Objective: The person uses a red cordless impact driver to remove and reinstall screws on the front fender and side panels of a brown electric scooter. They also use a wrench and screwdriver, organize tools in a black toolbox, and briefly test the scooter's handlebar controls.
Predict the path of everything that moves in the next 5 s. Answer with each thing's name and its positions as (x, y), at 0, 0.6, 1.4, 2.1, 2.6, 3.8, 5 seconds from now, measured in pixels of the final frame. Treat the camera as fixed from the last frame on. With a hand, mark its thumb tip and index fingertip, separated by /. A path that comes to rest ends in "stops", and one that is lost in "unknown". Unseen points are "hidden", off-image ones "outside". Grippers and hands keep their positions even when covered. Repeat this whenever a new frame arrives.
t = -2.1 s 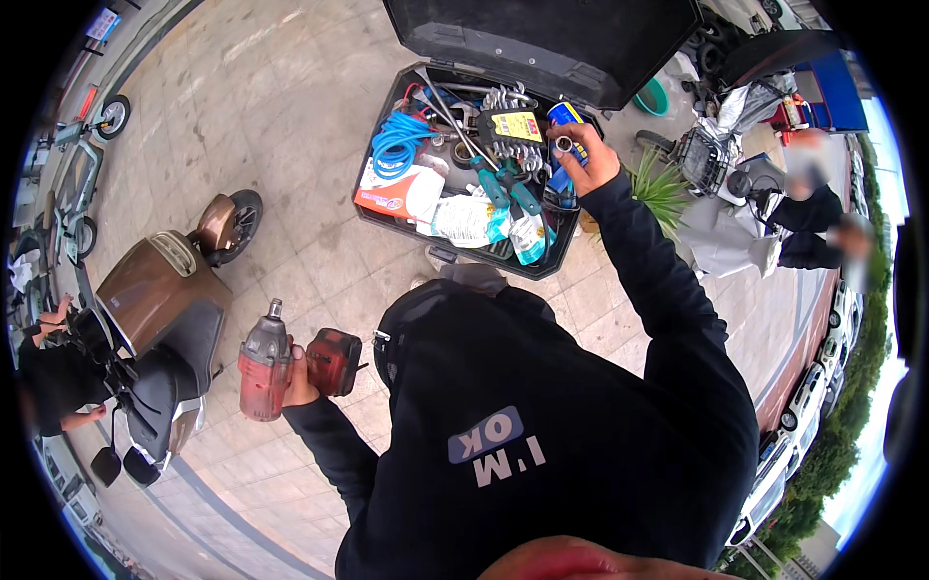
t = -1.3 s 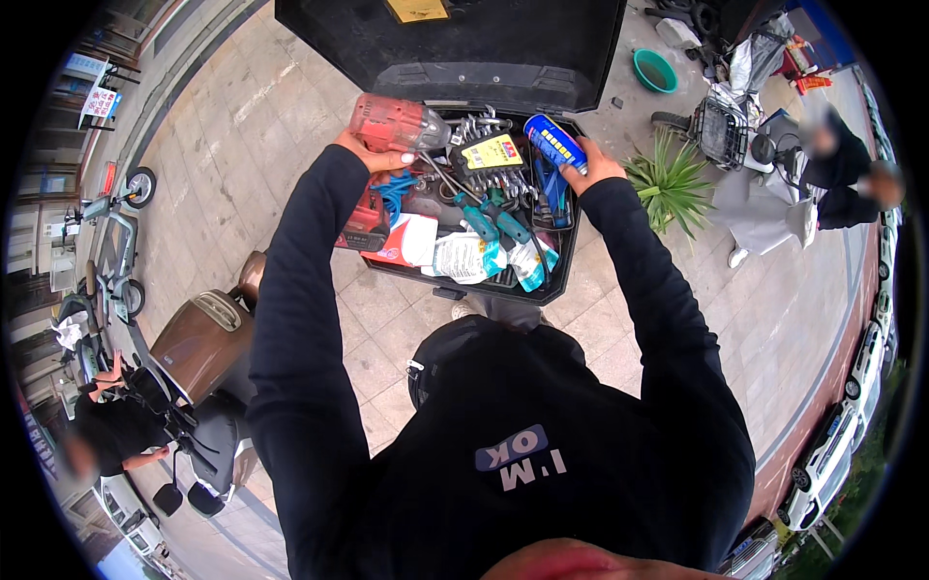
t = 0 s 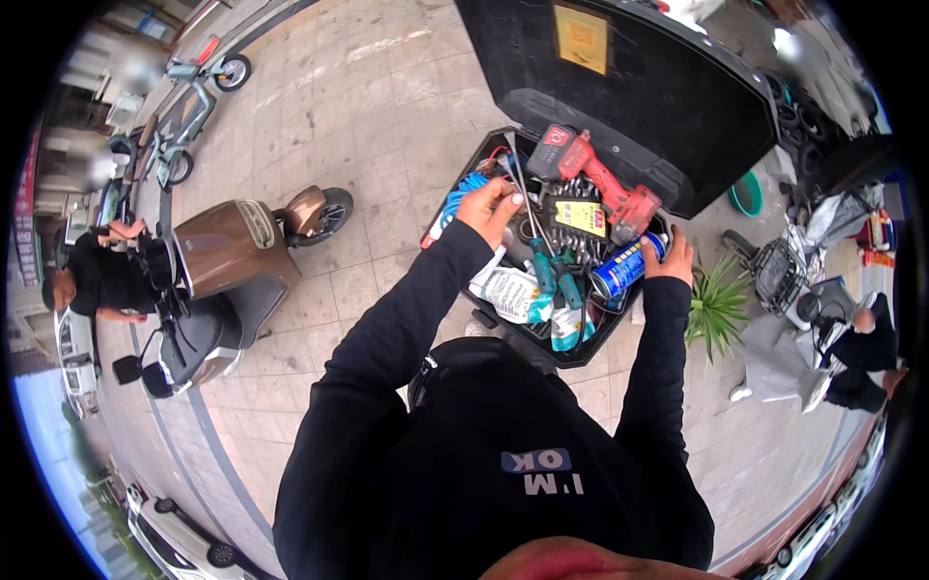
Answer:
blue spray can: (627, 267) (383, 413) hidden hidden hidden hidden hidden
brown electric scooter: (235, 290) (235, 290) (235, 290) (235, 290) (228, 288) (233, 285) (207, 293)
left hand: (520, 199)/(518, 206) (289, 344)/(303, 329) (114, 441)/(115, 437) (128, 286)/(125, 281) (201, 288)/(205, 288) (154, 260)/(149, 256) (164, 211)/(158, 198)
right hand: (649, 240)/(680, 228) (278, 362)/(281, 354) (119, 428)/(129, 453) (180, 353)/(174, 339) (199, 332)/(191, 312) (201, 336)/(196, 318) (201, 342)/(206, 336)

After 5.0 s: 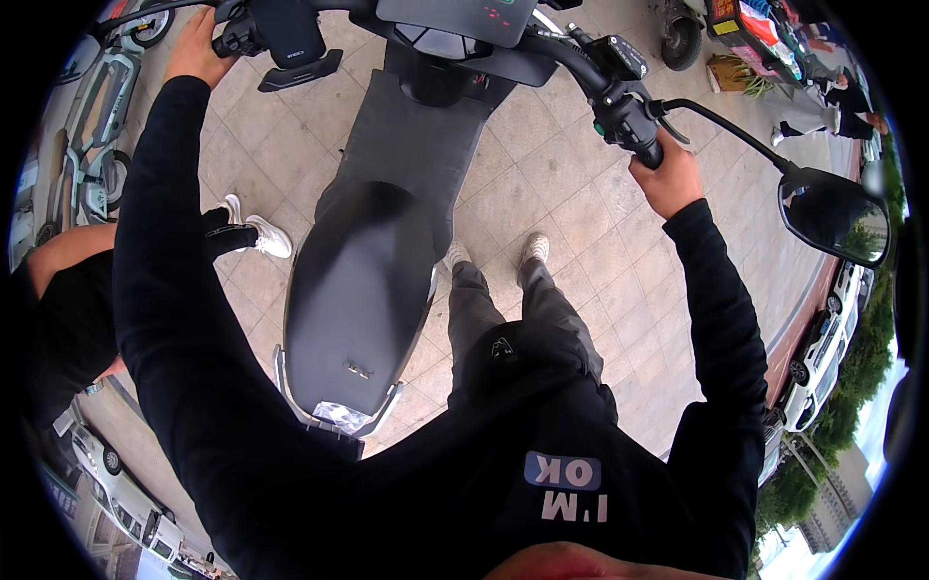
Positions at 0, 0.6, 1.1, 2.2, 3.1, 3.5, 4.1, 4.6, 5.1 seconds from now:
left hand: (227, 42)/(219, 3) (214, 44)/(204, 14) (219, 42)/(208, 10) (219, 43)/(211, 12) (221, 37)/(213, 7) (224, 34)/(216, 3) (226, 33)/(221, 8) (234, 15)/outside (235, 17)/outside
right hand: (637, 164)/(646, 143) (637, 153)/(655, 140) (636, 154)/(656, 141) (636, 155)/(655, 139) (625, 163)/(628, 146) (627, 166)/(626, 142) (624, 165)/(629, 150) (631, 157)/(643, 137) (633, 155)/(652, 142)

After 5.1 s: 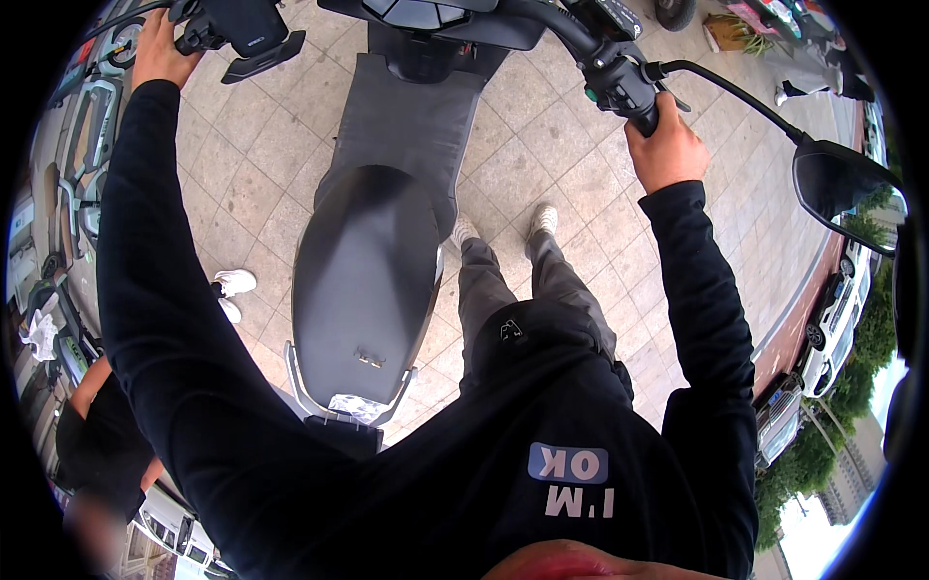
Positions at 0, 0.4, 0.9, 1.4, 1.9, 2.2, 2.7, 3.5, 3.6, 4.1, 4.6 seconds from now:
left hand: (199, 30)/outside (197, 30)/outside (195, 31)/outside (192, 36)/outside (195, 33)/outside (195, 32)/outside (196, 35)/(180, 1) (193, 38)/(178, 9) (191, 39)/(176, 9) (198, 35)/outside (196, 41)/(189, 11)
right hand: (633, 121)/(653, 107) (632, 121)/(652, 106) (632, 122)/(653, 104) (632, 121)/(652, 104) (633, 121)/(653, 105) (632, 122)/(653, 106) (632, 122)/(652, 107) (624, 137)/(643, 103) (622, 143)/(636, 113) (620, 140)/(627, 120) (619, 137)/(630, 120)

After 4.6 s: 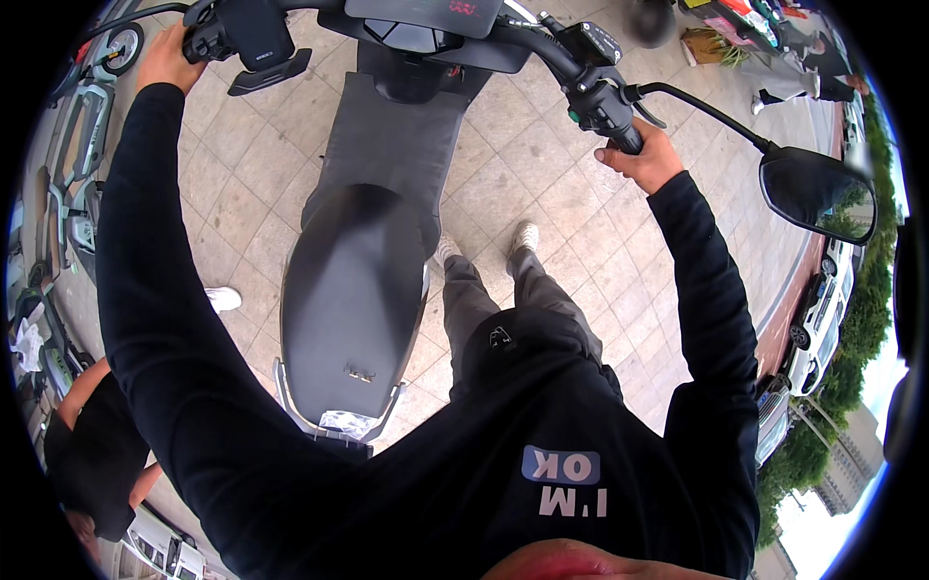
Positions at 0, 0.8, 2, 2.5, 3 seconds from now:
brown electric scooter: (385, 174) (389, 200) (361, 310) stops
left hand: (194, 52)/(190, 20) (474, 339)/(458, 333) (347, 352)/(340, 360) (383, 318)/(383, 317) (350, 352)/(340, 356)
right hand: (598, 154)/(609, 138) (609, 106)/(626, 77) unknown

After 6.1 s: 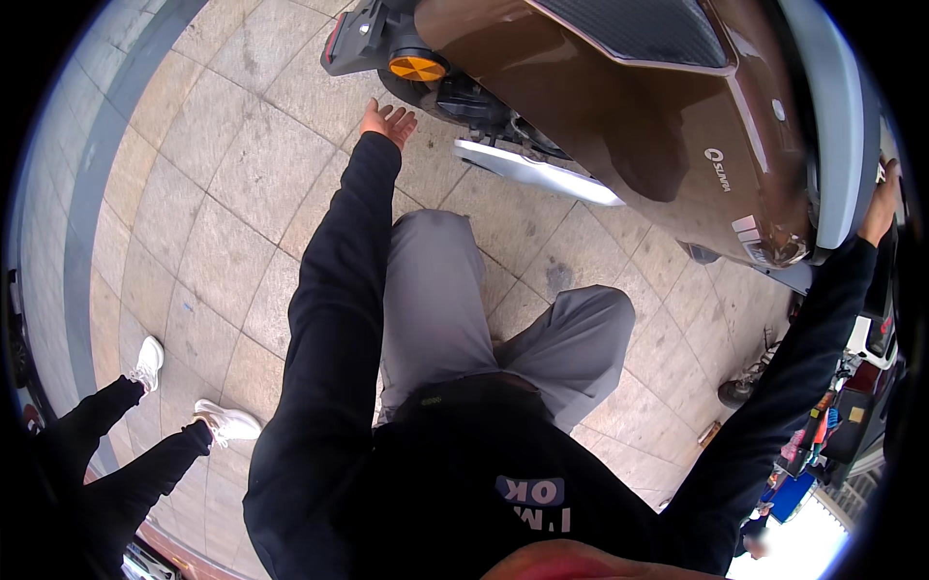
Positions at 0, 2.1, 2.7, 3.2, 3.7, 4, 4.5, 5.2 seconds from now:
brown electric scooter: (668, 116) (668, 116) (668, 116) (668, 116) (668, 116) (736, 193) (708, 187) (657, 201)
left hand: (373, 101)/(391, 107) (360, 283)/(353, 288) (577, 353)/(569, 348) unknown

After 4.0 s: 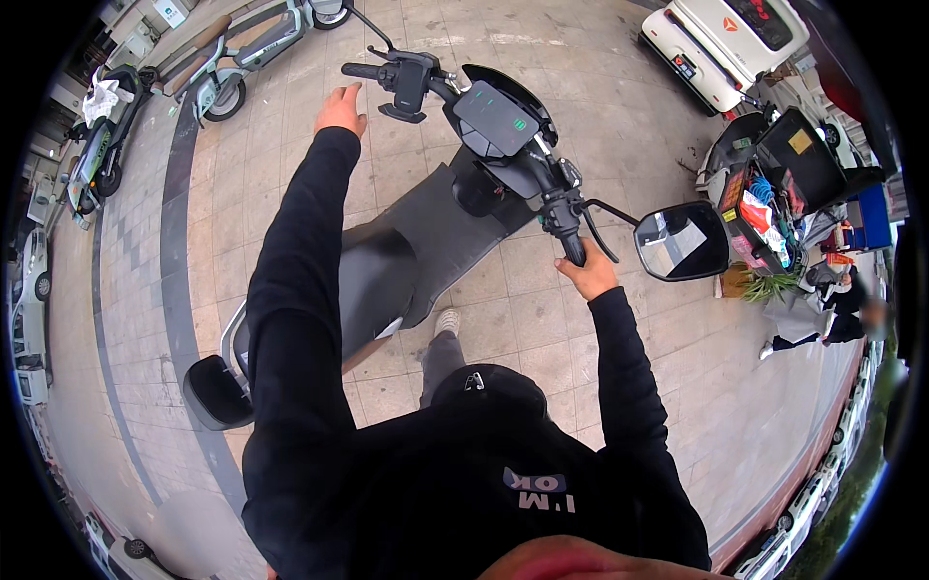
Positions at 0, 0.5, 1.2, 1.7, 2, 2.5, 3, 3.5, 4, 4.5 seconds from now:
brown electric scooter: (428, 239) (420, 252) (406, 295) (412, 289) (416, 275) (418, 244) (425, 236) stops
left hand: (358, 117)/(357, 86) (378, 78)/(388, 60) (290, 418)/(289, 407) (282, 401)/(278, 390) (321, 203)/(314, 174) (399, 300)/(372, 289) (478, 490)/(477, 496) (489, 462)/(466, 459) (473, 459)/(434, 463) (556, 501)/(552, 500)
right hand: (559, 264)/(572, 244) (568, 274)/(580, 259) (568, 263)/(592, 256) (565, 273)/(578, 262) (560, 271)/(571, 264) (560, 265)/(567, 249) (594, 356)/(589, 337) (615, 404)/(615, 398) (637, 428)/(636, 420) (679, 435)/(678, 434)

